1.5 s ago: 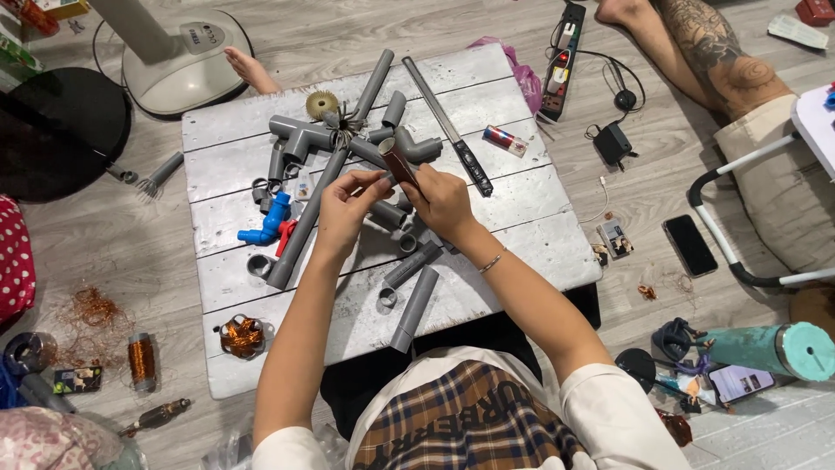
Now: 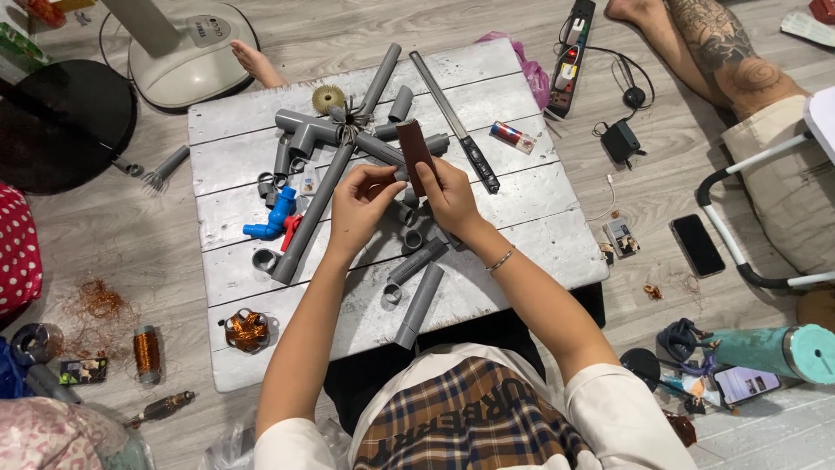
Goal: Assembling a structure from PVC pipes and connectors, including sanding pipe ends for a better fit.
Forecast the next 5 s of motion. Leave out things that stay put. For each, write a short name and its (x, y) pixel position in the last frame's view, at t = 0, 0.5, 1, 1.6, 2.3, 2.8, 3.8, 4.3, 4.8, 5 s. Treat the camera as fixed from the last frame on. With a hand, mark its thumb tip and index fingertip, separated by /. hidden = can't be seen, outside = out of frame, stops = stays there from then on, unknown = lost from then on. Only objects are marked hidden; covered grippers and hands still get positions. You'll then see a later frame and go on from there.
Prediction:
brown sandpaper-wrapped tube: (416, 157) (407, 164) (424, 152) (450, 133) (408, 160) (407, 164) (390, 191) (398, 171) (478, 124) (472, 127)
small gray PVC ring: (401, 175) (389, 168) (412, 181) (421, 187) (392, 179) (338, 171) (362, 186) (376, 194) (338, 164) (368, 181)
left hand: (404, 185)/(394, 169) (393, 177)/(382, 164) (413, 193)/(405, 176) (421, 199)/(414, 183) (386, 177)/(389, 177) (322, 154)/(336, 166) (364, 176)/(385, 189) (352, 173)/(371, 188) (353, 158)/(340, 150) (384, 174)/(377, 167)
right hand: (421, 163)/(419, 188) (412, 169)/(412, 197) (429, 155)/(426, 188) (454, 141)/(441, 172) (405, 171)/(421, 192) (405, 176)/(422, 190) (390, 197)/(410, 209) (397, 183)/(412, 198) (454, 131)/(462, 128) (449, 131)/(463, 124)

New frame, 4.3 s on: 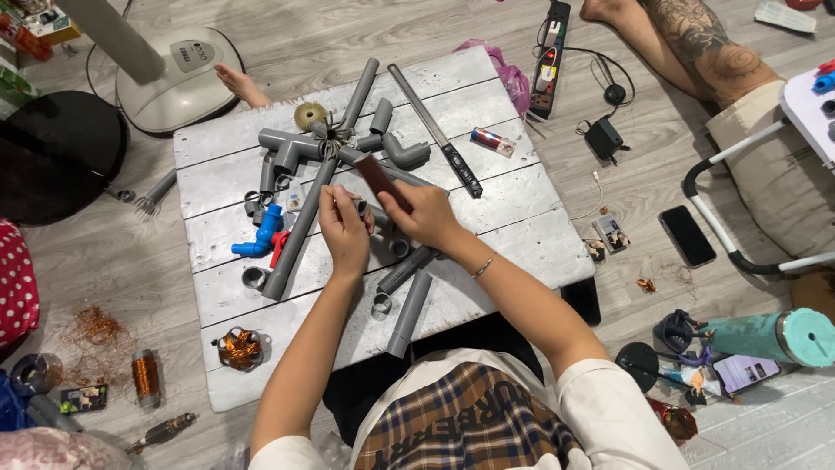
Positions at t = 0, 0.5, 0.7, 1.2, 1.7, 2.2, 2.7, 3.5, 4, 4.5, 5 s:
brown sandpaper-wrapped tube: (380, 183) (455, 132) (449, 135) (450, 159) (443, 157) (440, 158) (439, 158) (440, 159) (442, 158) (443, 161) (471, 142)
small gray PVC ring: (360, 206) (321, 180) (353, 195) (359, 196) (373, 192) stops
long gray PVC pipe: (324, 178) (324, 178) (324, 178) (324, 178) (324, 178) (324, 178) (324, 180) (345, 147) (263, 152) (256, 144) (243, 192)
left hand: (334, 188)/(355, 201) (335, 173)/(323, 166) (369, 187)/(361, 180) (373, 191)/(370, 175) (328, 181)/(324, 171) (329, 195)/(313, 187) (329, 196)/(318, 192) (334, 180)/(344, 176) (275, 174)/(291, 153) (305, 198)/(296, 169) (299, 186)/(276, 169)
right hand: (378, 195)/(396, 209) (432, 141)/(440, 137) (427, 140)/(440, 133) (435, 162)/(445, 149) (431, 165)/(441, 168) (429, 169)/(440, 175) (429, 170)/(440, 177) (427, 171)/(439, 177) (428, 169)/(439, 176) (429, 171)/(440, 177) (446, 141)/(435, 150)

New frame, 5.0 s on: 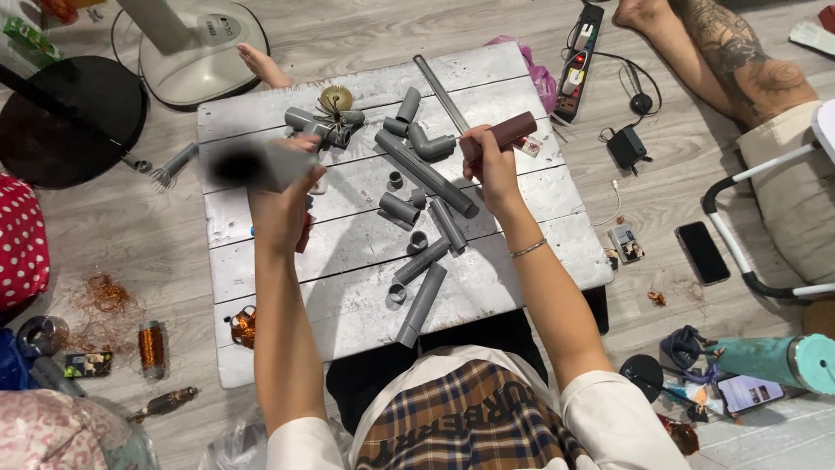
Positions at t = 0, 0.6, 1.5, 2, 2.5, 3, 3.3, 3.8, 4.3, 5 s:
brown sandpaper-wrapped tube: (500, 136) (497, 135) (468, 149) (465, 157) (456, 151) (419, 181) (408, 197) (405, 202) (412, 204) (410, 208)
long gray PVC pipe: (274, 166) (322, 216) (300, 177) (276, 156) (266, 156) (273, 188) (259, 197) stops
left hand: (325, 166)/(304, 147) (292, 146)/(278, 123) (257, 145)/(243, 121) (234, 156)/(226, 126) (232, 155)/(237, 141) (316, 153)/(323, 142) (377, 170)/(364, 176) (371, 176)/(366, 193) (368, 210)/(379, 196) (374, 185)/(375, 195)
right hand: (474, 133)/(462, 141) (470, 133)/(458, 142) (452, 151)/(463, 131) (464, 167)/(462, 129) (459, 159)/(444, 130) (415, 187)/(401, 162) (401, 201)/(389, 176) (396, 205)/(383, 185) (397, 209)/(385, 209) (398, 207)/(389, 192)

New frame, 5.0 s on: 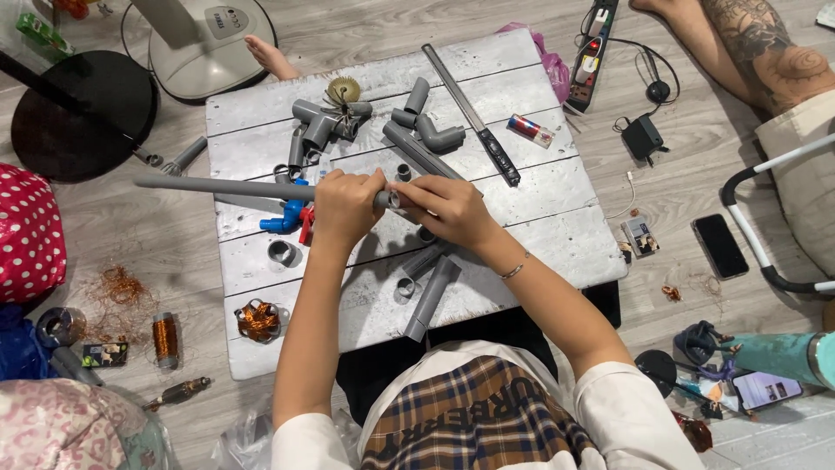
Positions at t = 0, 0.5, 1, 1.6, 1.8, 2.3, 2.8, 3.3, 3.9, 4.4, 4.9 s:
brown sandpaper-wrapped tube: (415, 202) (422, 216) (425, 218) (441, 196) (442, 197) (411, 194) (423, 201) (429, 197) (423, 207) (384, 182) (404, 185)
long gray PVC pipe: (262, 189) (242, 192) (263, 193) (274, 196) (277, 194) (262, 200) (260, 202) (266, 206) (268, 195) (248, 202) (249, 203)
left hand: (379, 179)/(380, 189) (372, 161)/(374, 186) (381, 167)/(379, 194) (397, 188)/(389, 194) (398, 190)/(395, 189) (365, 165)/(369, 184) (368, 161)/(370, 182) (389, 170)/(388, 180) (388, 191)/(385, 194) (340, 158)/(341, 180) (369, 170)/(368, 169)
right hand: (403, 201)/(394, 187) (408, 202)/(399, 200) (408, 207)/(407, 219) (414, 201)/(398, 195) (413, 207)/(402, 199) (392, 199)/(386, 187) (393, 188)/(396, 206) (405, 189)/(410, 203) (412, 203)/(402, 193) (374, 181)/(356, 171) (392, 181)/(381, 179)

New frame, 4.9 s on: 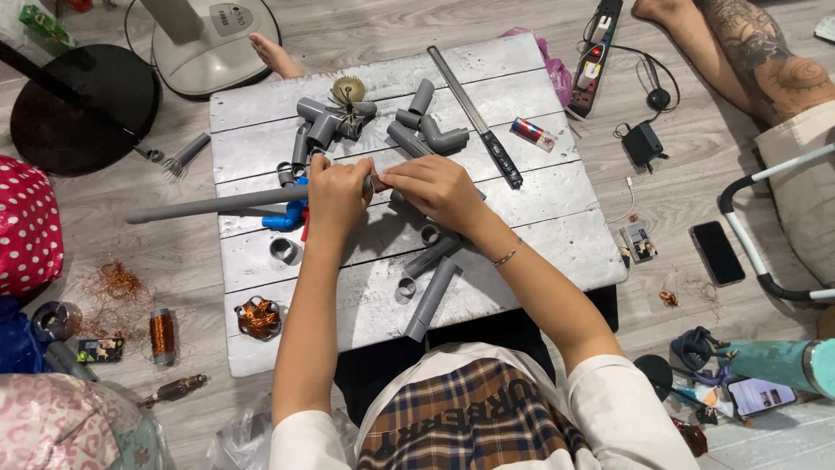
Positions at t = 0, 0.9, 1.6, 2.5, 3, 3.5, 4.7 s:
brown sandpaper-wrapped tube: (404, 184) (409, 176) (405, 178) (418, 172) (427, 175) (431, 175) (423, 175)
long gray PVC pipe: (249, 200) (254, 202) (252, 201) (256, 201) (266, 198) (267, 197) (270, 187)
left hand: (370, 170)/(369, 168) (379, 159)/(374, 169) (381, 157)/(370, 169) (379, 187)/(386, 152) (391, 171)/(400, 148) (394, 166)/(401, 147) (387, 169)/(383, 157)
right hand: (393, 180)/(382, 178) (400, 180)/(403, 170) (402, 187)/(390, 169) (412, 181)/(406, 161) (420, 171)/(419, 177) (426, 157)/(417, 174) (411, 179)/(411, 155)

